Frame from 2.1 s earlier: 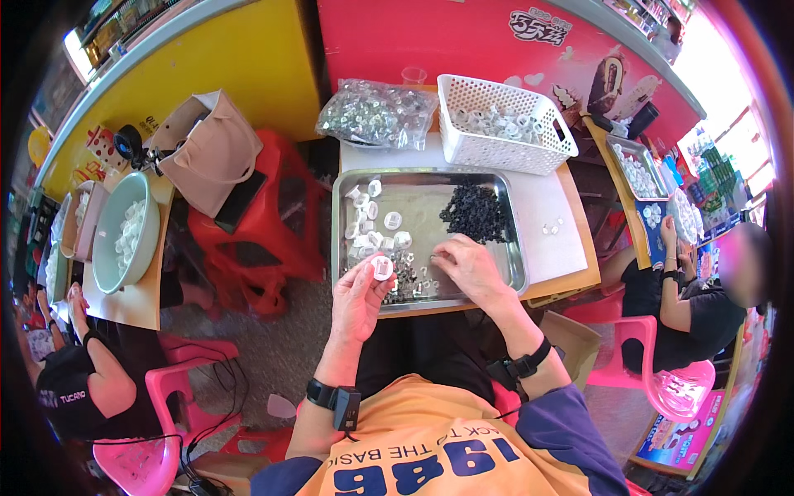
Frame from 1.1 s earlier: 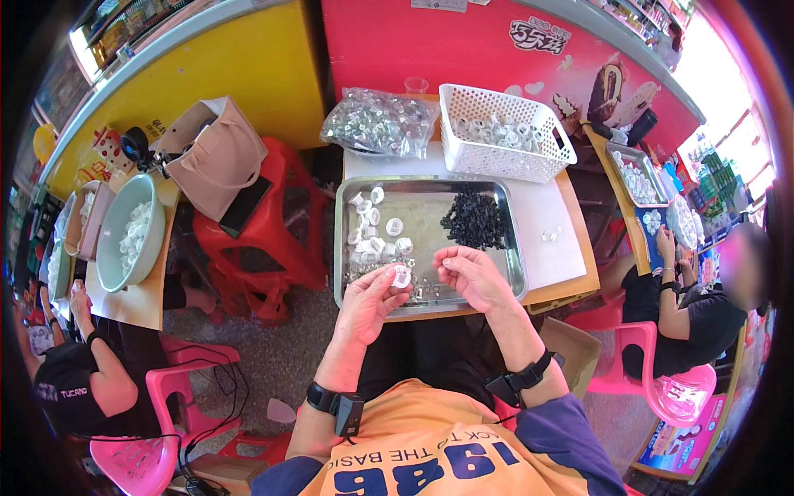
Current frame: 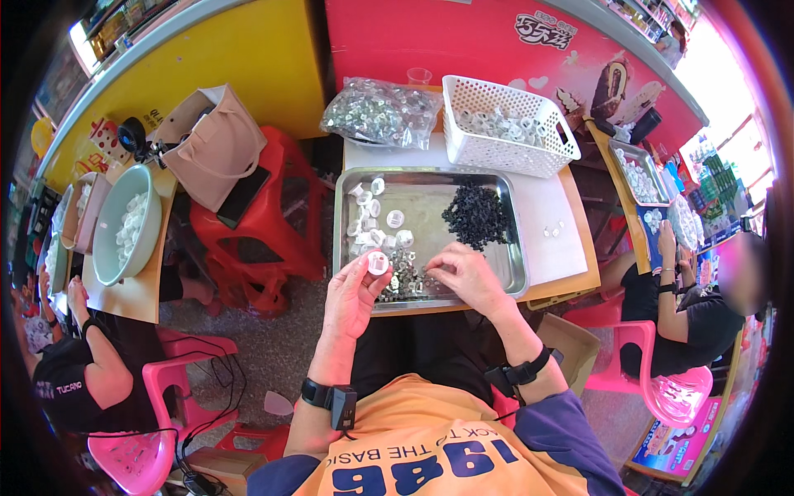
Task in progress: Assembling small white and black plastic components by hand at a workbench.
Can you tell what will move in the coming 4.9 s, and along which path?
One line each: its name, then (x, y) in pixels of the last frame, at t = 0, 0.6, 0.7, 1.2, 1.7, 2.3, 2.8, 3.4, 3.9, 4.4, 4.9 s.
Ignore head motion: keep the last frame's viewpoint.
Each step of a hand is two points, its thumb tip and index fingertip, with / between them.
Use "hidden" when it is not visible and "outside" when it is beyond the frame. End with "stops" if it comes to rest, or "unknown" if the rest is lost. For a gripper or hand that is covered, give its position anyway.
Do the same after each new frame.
white round plastic housing: (377, 263) (382, 266) (391, 269) (409, 279) (406, 273) (407, 280) (412, 278) (417, 277) (401, 281) stops
left hand: (361, 258)/(375, 250) (365, 261)/(379, 253) (374, 265)/(388, 257) (393, 275)/(405, 266) (391, 272)/(401, 261) (399, 277)/(404, 270) (398, 279)/(407, 268) (403, 279)/(414, 267) (388, 278)/(396, 270) stops
right hand: (434, 272)/(432, 265) (439, 260)/(434, 261) (443, 260)/(439, 261) (421, 283)/(423, 276) (417, 293)/(416, 279) (422, 296)/(414, 283) (429, 295)/(415, 275) (436, 294)/(423, 277) (474, 258)/(473, 250) (478, 262)/(479, 257) (476, 256)/(476, 256)

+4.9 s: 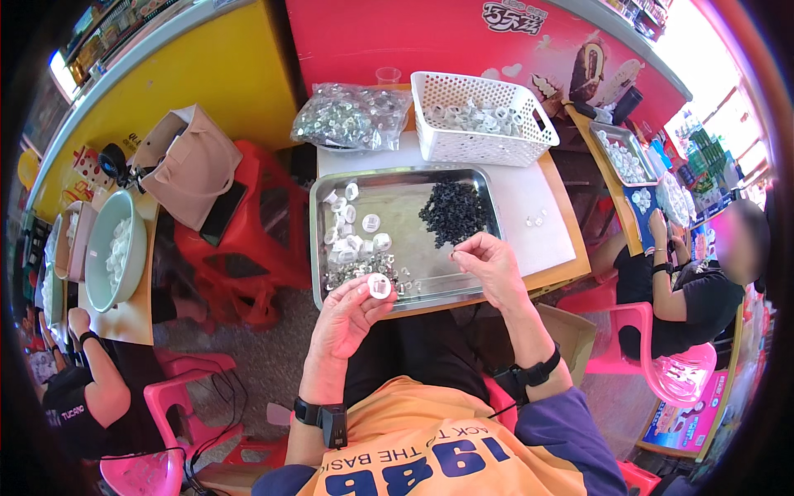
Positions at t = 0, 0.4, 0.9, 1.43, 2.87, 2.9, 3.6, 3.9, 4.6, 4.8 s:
white round plastic housing: (380, 286) (391, 287) (390, 288) hidden (409, 304) stops
small black plastic piece: (453, 252) (450, 272) (434, 279) (452, 275) (451, 293) (452, 294) (446, 284) (450, 300) (451, 289) (450, 287)
right hand: (456, 254)/(456, 253) (458, 271)/(451, 261) (441, 278)/(437, 265) (461, 273)/(448, 264) (460, 292)/(451, 288) (461, 293)/(453, 288) (458, 283)/(450, 271) (457, 304)/(458, 292) (461, 290)/(456, 282) (460, 288)/(455, 284)

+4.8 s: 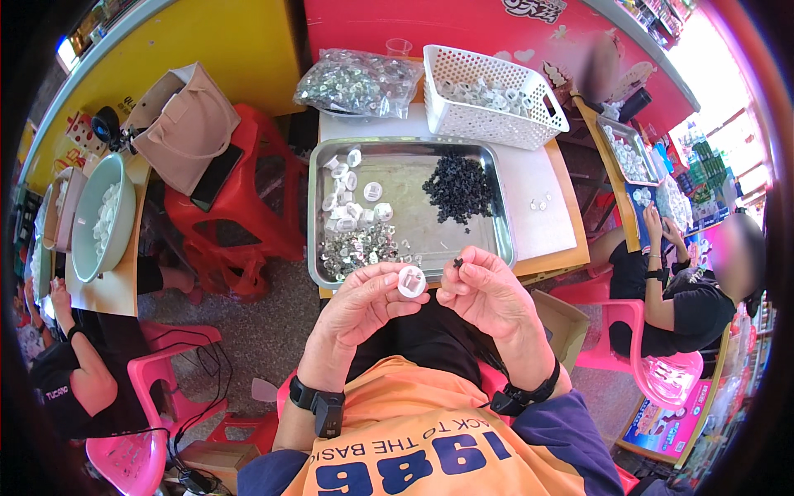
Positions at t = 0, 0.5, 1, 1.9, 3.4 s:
small black plastic piece: (458, 262) (456, 262) (446, 257) (431, 274) hidden
right hand: (468, 263)/(463, 259) (465, 257)/(460, 254) (454, 255)/(445, 249) (439, 276)/(435, 263) (428, 289)/(419, 280)

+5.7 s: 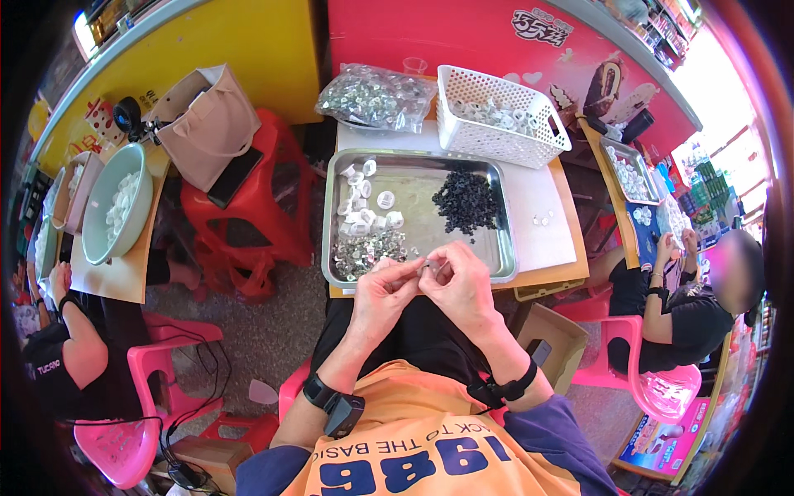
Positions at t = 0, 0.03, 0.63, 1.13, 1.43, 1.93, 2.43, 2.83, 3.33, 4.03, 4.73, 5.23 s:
white round plastic housing: (386, 200) (386, 200) (386, 200) (386, 200) (386, 200) (386, 200) (386, 200) (386, 200) (386, 200) (386, 200) (394, 225) (384, 243)
left hand: (417, 280)/(420, 259) (418, 281)/(422, 259) (420, 279)/(422, 260) (414, 280)/(413, 274) (414, 281)/(411, 275) (413, 279)/(413, 274) (418, 281)/(422, 276) (420, 280)/(423, 273) (413, 271)/(411, 263) (334, 232)/(348, 227) (389, 244)/(381, 218) (369, 238)/(374, 233)
right hand: (426, 270)/(433, 258) (427, 269)/(434, 257) (429, 272)/(438, 263) (430, 278)/(442, 273) (431, 277)/(440, 272) (429, 273)/(438, 262) (441, 267)/(449, 261) (440, 266)/(447, 260) (428, 271)/(426, 268) (416, 169)/(413, 158) (400, 225)/(393, 222) (470, 225)/(468, 221)

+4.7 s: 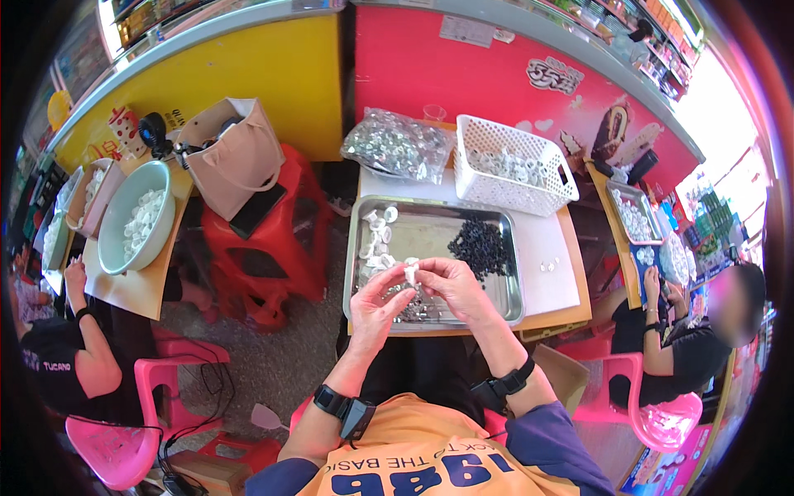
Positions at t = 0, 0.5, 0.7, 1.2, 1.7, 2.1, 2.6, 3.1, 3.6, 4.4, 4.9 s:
white round plastic housing: (411, 270) (400, 287) (397, 284) (391, 283) (390, 282) (396, 284) (397, 285) (410, 289) (418, 297) stops
small metal clip: hidden hidden hidden (443, 295) (455, 282) (461, 278) (448, 276) (447, 280) (425, 295) hidden hidden
left hand: (406, 288)/(400, 264) (387, 281)/(392, 277) (386, 279)/(389, 277) (378, 281)/(376, 277) (381, 279)/(380, 275) (387, 280)/(387, 276) (387, 280)/(388, 276) (398, 283)/(402, 279) (401, 289)/(409, 285) (407, 293)/(415, 287) (416, 294)/(418, 291)
right hand: (417, 271)/(410, 268) (481, 272)/(479, 268) (448, 297)/(448, 291) (451, 293)/(452, 293) (461, 276)/(456, 275) (470, 273)/(467, 270) (460, 274)/(453, 266) (457, 273)/(452, 269) (433, 302)/(431, 294) (432, 310)/(425, 293) (429, 314)/(423, 294)

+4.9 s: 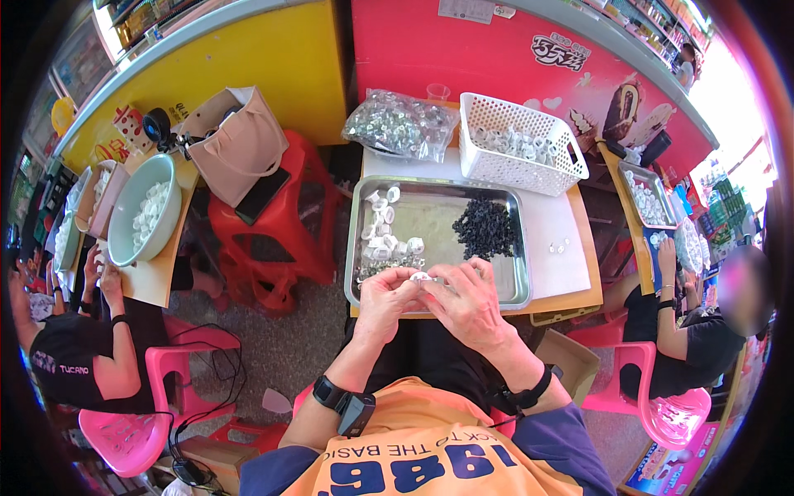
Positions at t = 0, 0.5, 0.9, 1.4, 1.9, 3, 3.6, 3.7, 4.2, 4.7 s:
white round plastic housing: (419, 279) (428, 277) (419, 280) (408, 277) (415, 282) (433, 299) (429, 302) stops
small black plastic piece: hidden hidden hidden hidden hidden (462, 280) (430, 300) stops
left hand: (418, 275)/(421, 272) (414, 277)/(427, 266) (408, 279)/(418, 272) (392, 273)/(403, 268) (399, 276)/(411, 270) (416, 289)/(431, 284) (415, 288)/(429, 287) stops
right hand: (431, 296)/(424, 275) (438, 294)/(431, 276) (430, 299)/(424, 281) (494, 266)/(495, 261) (492, 268)/(491, 267) (466, 282)/(462, 273) (441, 301)/(438, 292) (440, 302)/(437, 292) (440, 304)/(438, 295) (436, 298)/(435, 289)

